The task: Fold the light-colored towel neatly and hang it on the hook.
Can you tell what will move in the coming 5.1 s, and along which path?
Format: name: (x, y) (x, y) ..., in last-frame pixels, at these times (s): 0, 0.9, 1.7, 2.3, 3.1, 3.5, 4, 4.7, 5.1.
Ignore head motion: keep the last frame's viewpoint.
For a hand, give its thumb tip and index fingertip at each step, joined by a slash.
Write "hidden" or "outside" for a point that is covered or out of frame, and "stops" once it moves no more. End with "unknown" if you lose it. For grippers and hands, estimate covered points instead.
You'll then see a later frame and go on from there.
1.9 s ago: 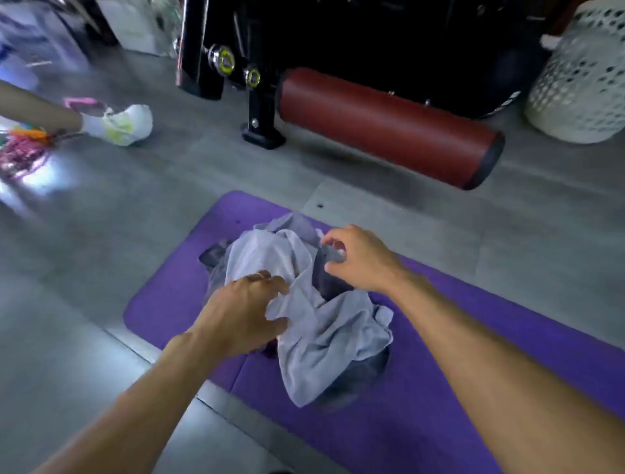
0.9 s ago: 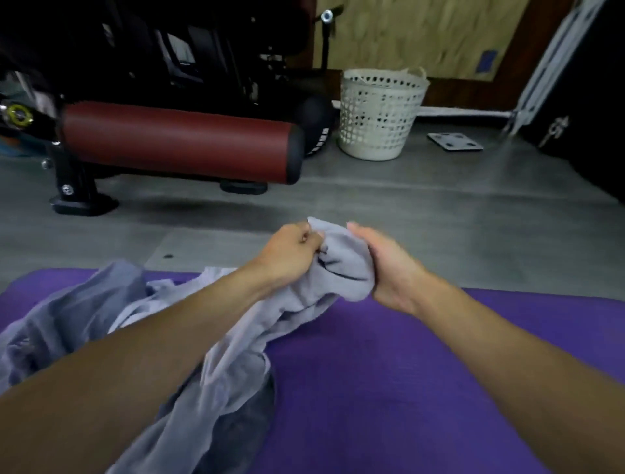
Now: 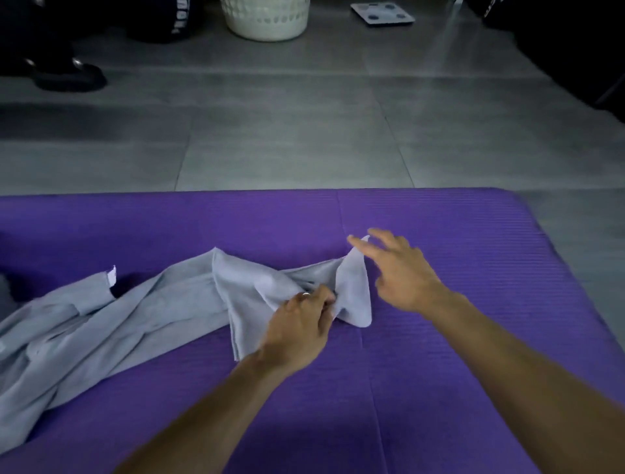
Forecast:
light gray towel: (171, 308) (375, 349) (368, 332) (363, 275) (342, 292) (319, 282) (311, 298) (336, 303) (323, 301)
left hand: (335, 306)/(333, 301) (469, 256)/(467, 249) (392, 262)/(384, 252) (460, 352)/(457, 340) (413, 385)/(426, 357) (317, 342)/(318, 316) (246, 393)/(243, 339) (197, 265)/(205, 240) (217, 274)/(219, 232)
right hand: (378, 274)/(353, 232) (508, 334)/(535, 348) (474, 238)/(479, 257) (512, 315)/(522, 313) (518, 401)/(513, 372) (374, 362)/(369, 339) (312, 333)/(301, 308) (308, 257)/(308, 228) (253, 226)/(252, 231)

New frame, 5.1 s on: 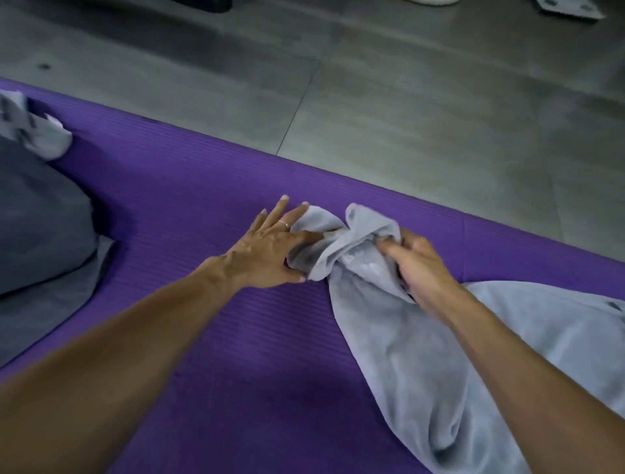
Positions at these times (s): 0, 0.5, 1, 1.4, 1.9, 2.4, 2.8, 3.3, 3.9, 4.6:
light gray towel: (439, 371) (388, 330) (293, 354) (241, 385) (263, 355) (274, 332) (316, 351) (328, 340) (377, 351) (388, 382)
left hand: (306, 275)/(322, 225) (197, 279)/(188, 271) (96, 355)/(101, 363) (18, 400)/(3, 397) (153, 323)/(144, 290) (205, 249)/(205, 230) (281, 236)/(286, 222) (302, 286)/(314, 265) (309, 400)/(322, 402) outside/(284, 466)
right hand: (371, 238)/(366, 241) (305, 189)/(313, 169) (190, 230)/(170, 212) (134, 239)/(138, 236) (196, 189)/(205, 192) (272, 198)/(276, 195) (369, 259)/(374, 253) (373, 291)/(375, 272) outside/(400, 453) outside

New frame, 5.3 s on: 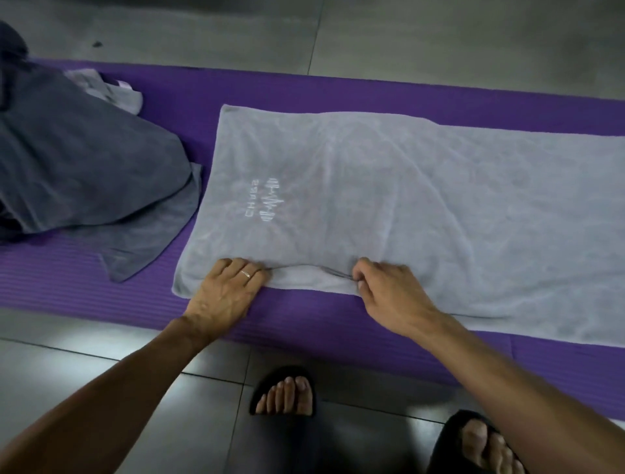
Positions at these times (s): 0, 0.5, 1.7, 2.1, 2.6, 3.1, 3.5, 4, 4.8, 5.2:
light gray towel: (430, 220) (415, 222) (484, 212) (528, 225) (560, 215) (578, 263) (608, 271) (580, 266) (585, 276) (599, 282)
left hand: (253, 283)/(264, 272) (285, 292)/(290, 280) outside outside outside outside outside outside outside outside
right hand: (362, 278)/(357, 278) (337, 295)/(339, 288) outside outside outside outside outside outside outside outside

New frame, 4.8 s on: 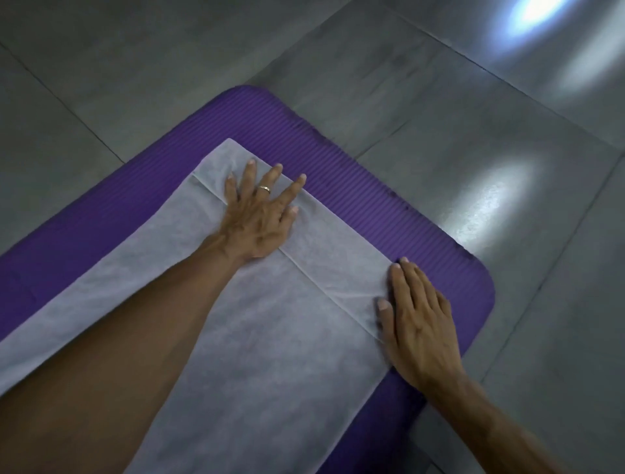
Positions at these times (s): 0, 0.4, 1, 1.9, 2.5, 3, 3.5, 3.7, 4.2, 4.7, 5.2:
light gray towel: (244, 376) (259, 367) (256, 370) outside outside outside outside outside outside outside outside
left hand: (296, 205)/(300, 176) (303, 168)/(307, 166) (294, 179)/(294, 155) (56, 314)/(74, 303) outside outside outside outside outside outside outside
right hand: (381, 299)/(395, 269) (420, 272)/(424, 257) (429, 299)/(438, 278) outside outside outside outside outside outside outside outside

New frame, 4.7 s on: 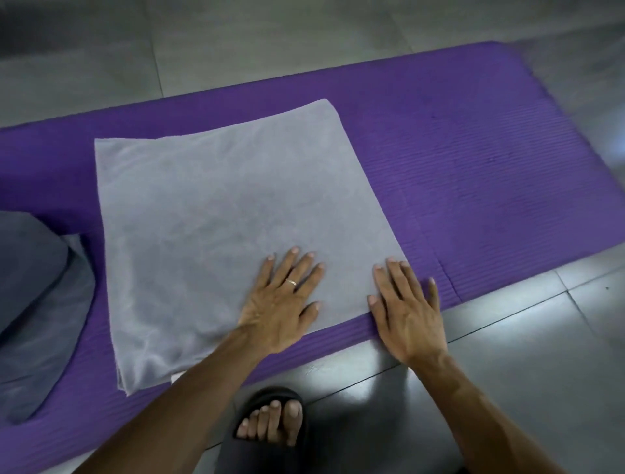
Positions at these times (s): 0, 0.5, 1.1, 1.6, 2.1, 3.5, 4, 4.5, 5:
light gray towel: (239, 235) (238, 220) (243, 217) (234, 217) (241, 217) (264, 223) (225, 240) (192, 261) (193, 255)
left hand: (315, 303)/(313, 269) (355, 276)/(356, 245) (375, 298)/(373, 252) (320, 211)/(313, 180) (308, 171)/(297, 138) (362, 228)/(363, 239) (245, 254)/(249, 254) (88, 313)/(89, 319) (170, 263)/(125, 257)
right hand: (376, 296)/(379, 269) (406, 295)/(412, 272) (396, 281)/(400, 257) (341, 213)/(345, 191) (327, 135)/(330, 112) (366, 156)/(331, 139) (259, 137)/(261, 136) (96, 174)/(96, 175) (145, 233)/(114, 221)

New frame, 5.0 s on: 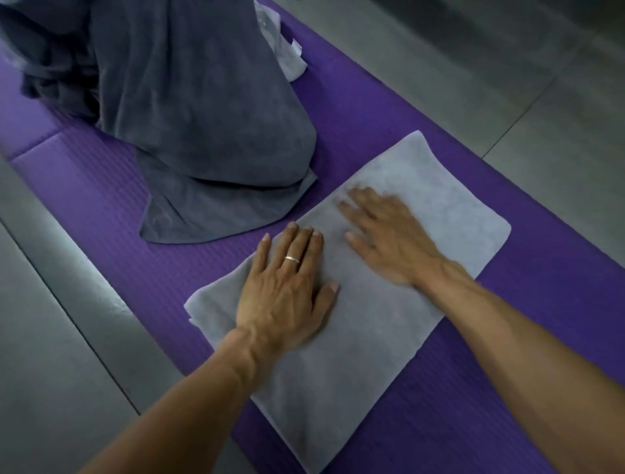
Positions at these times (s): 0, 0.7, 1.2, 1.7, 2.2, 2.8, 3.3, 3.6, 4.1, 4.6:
light gray towel: (352, 288) (342, 269) (390, 313) (405, 339) (427, 353) (421, 356) (420, 340) (411, 346) (421, 343) (397, 349)
left hand: (335, 276)/(316, 228) (411, 371)/(383, 297) (387, 429)/(398, 360) (350, 448)/(354, 384) (355, 372)/(348, 400) (349, 313)/(331, 310) (413, 340)/(415, 290) (411, 354)/(395, 292) (410, 353)/(388, 299) (296, 409)/(326, 330)
right hand: (349, 229)/(343, 195) (475, 246)/(481, 216) (559, 367)/(554, 344) (434, 455)/(423, 382) (516, 395)/(517, 412) (500, 310)/(496, 315) (483, 300)/(483, 273) (424, 345)/(421, 304) (476, 340)/(477, 302) (357, 383)/(372, 335)

